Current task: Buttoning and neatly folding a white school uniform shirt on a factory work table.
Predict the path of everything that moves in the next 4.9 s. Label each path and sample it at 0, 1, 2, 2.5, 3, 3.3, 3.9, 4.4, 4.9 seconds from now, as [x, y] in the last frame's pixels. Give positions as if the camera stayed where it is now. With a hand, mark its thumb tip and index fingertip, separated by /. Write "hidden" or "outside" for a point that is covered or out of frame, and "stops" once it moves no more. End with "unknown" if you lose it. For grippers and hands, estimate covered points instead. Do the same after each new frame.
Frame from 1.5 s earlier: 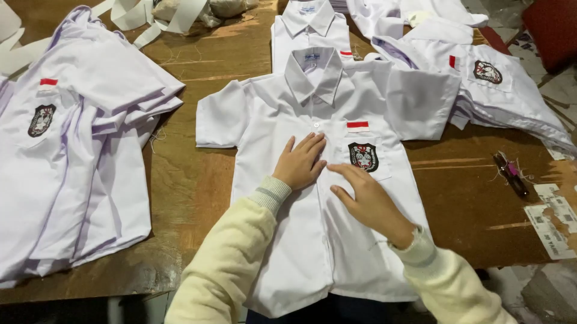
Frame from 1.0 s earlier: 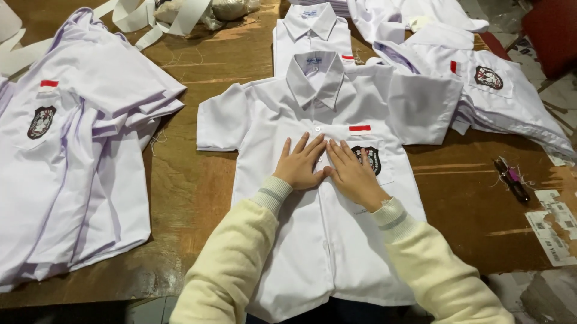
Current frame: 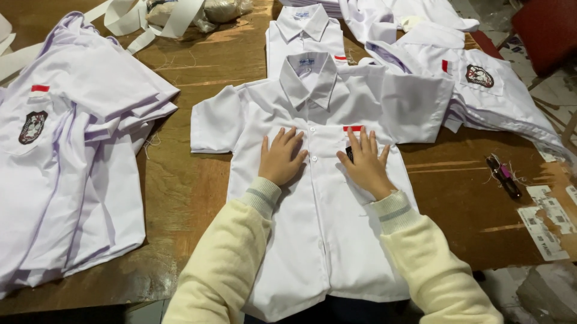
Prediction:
white short-sleeved school shirt with badge: [315, 178] [316, 180] [321, 169] [321, 165] [323, 160] stops
left hand: [307, 151]/[303, 133] [239, 147]/[233, 149] [309, 180]/[307, 171] [319, 184]/[315, 179] [323, 174]/[319, 173] [322, 176]/[320, 173] stops
right hand: [337, 150]/[348, 129] [402, 151]/[407, 160] [315, 185]/[328, 177] [329, 178]/[328, 175] [330, 170]/[328, 167] [328, 175]/[335, 161] stops

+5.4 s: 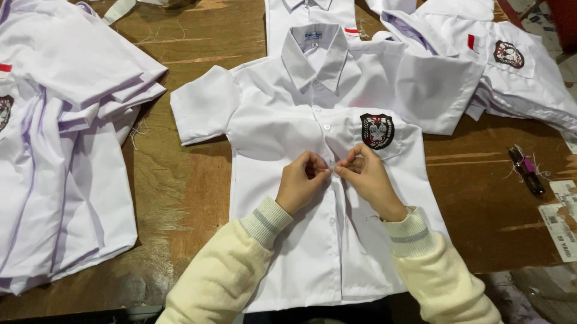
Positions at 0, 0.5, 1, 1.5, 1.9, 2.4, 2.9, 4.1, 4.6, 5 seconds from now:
left hand: [328, 172]/[323, 168] [327, 171]/[320, 170] [328, 173]/[318, 170] [328, 172]/[318, 169] [330, 170]/[322, 166] [329, 165]/[316, 164] [322, 164]/[311, 168] [325, 177]/[318, 167] [326, 178]/[317, 172] [327, 179]/[322, 174]
right hand: [334, 169]/[347, 160] [333, 171]/[349, 161] [335, 169]/[348, 159] [336, 171]/[348, 155] [331, 171]/[346, 155] [328, 175]/[342, 157] [327, 178]/[336, 160] [330, 168]/[330, 162] stops

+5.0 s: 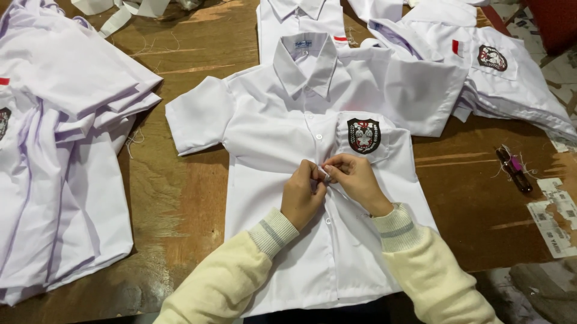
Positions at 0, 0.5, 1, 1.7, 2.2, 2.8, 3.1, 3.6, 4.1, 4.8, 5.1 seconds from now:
white short-sleeved school shirt with badge: [322, 161] [320, 159] [320, 158] [322, 161] [319, 176] [322, 184] [322, 179] [327, 151] [320, 129] [317, 133] [318, 134]
left hand: [320, 183]/[314, 178] [319, 175]/[304, 165] [317, 173]/[305, 163] [324, 187]/[319, 161] [288, 297]/[294, 300] [218, 110]/[213, 102] [226, 104]/[210, 85] [199, 43]/[192, 53] [236, 101]/[231, 72] [326, 180]/[318, 155] [313, 178]/[317, 169]
right hand: [324, 166]/[323, 163] [321, 173]/[321, 164] [322, 174]/[324, 163] [323, 169]/[325, 158] [348, 281]/[366, 285] [407, 123]/[419, 95] [395, 85]/[411, 52] outside/[469, 3] [371, 75]/[393, 19] [341, 201]/[346, 202] [329, 214]/[337, 210]

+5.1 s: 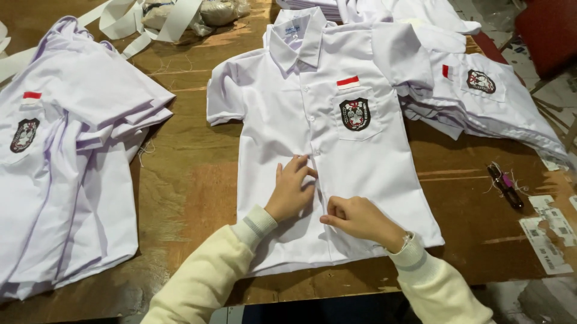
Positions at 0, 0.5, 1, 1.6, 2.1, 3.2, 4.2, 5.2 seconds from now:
left hand: [312, 187]/[315, 179] [233, 113]/[230, 111] [224, 108]/[213, 100] [231, 109]/[218, 93] [308, 146]/[307, 128] [306, 130]/[309, 123] [309, 130]/[304, 106] [326, 250]/[326, 259]
right hand: [325, 221]/[333, 218] [284, 246]/[291, 226] [306, 248]/[309, 245] [293, 205]/[292, 182] [320, 204]/[323, 182] [330, 215]/[317, 198] [351, 193]/[342, 181] [317, 175]/[316, 153]

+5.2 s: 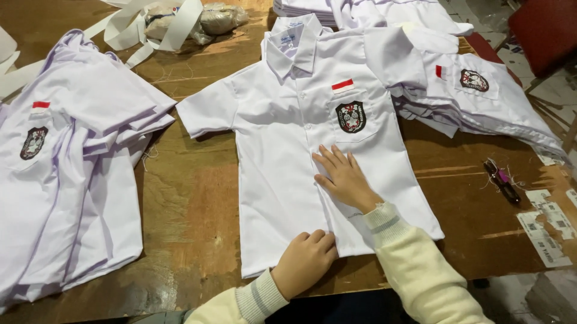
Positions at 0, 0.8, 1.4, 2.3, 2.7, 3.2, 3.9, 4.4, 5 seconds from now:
left hand: [325, 248]/[326, 257] [339, 270]/[341, 264] [316, 142]/[316, 123] [317, 139]/[315, 120] [320, 144]/[314, 120] [321, 146]/[313, 119] [324, 145]/[315, 120] [310, 130]/[309, 113] [303, 145]/[303, 135]
right hand: [314, 175]/[313, 154] [315, 176]/[313, 153] [308, 194]/[313, 165] [318, 277]/[311, 234] [411, 202]/[428, 201] [423, 207]/[446, 209] [338, 141]/[346, 124] [340, 142]/[344, 119] [329, 201]/[343, 200]

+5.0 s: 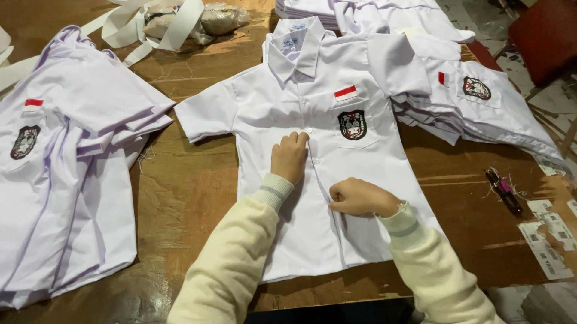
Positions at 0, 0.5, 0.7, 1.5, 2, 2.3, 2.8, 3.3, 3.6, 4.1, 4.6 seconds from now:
left hand: [304, 151]/[304, 141] [324, 205]/[319, 201] [326, 204]/[319, 201] [328, 199]/[322, 197] [327, 203]/[325, 196] [328, 200]/[325, 195] [328, 202]/[325, 197] [327, 199]/[325, 195] stops
right hand: [329, 210]/[344, 209] [331, 197]/[332, 199] [329, 196]/[334, 201] [330, 200]/[329, 197] [331, 204]/[329, 200] [332, 205]/[329, 201] [330, 204]/[329, 200] [332, 203]/[331, 200] [332, 202]/[331, 199] [332, 200]/[329, 200] [330, 202]/[327, 195]

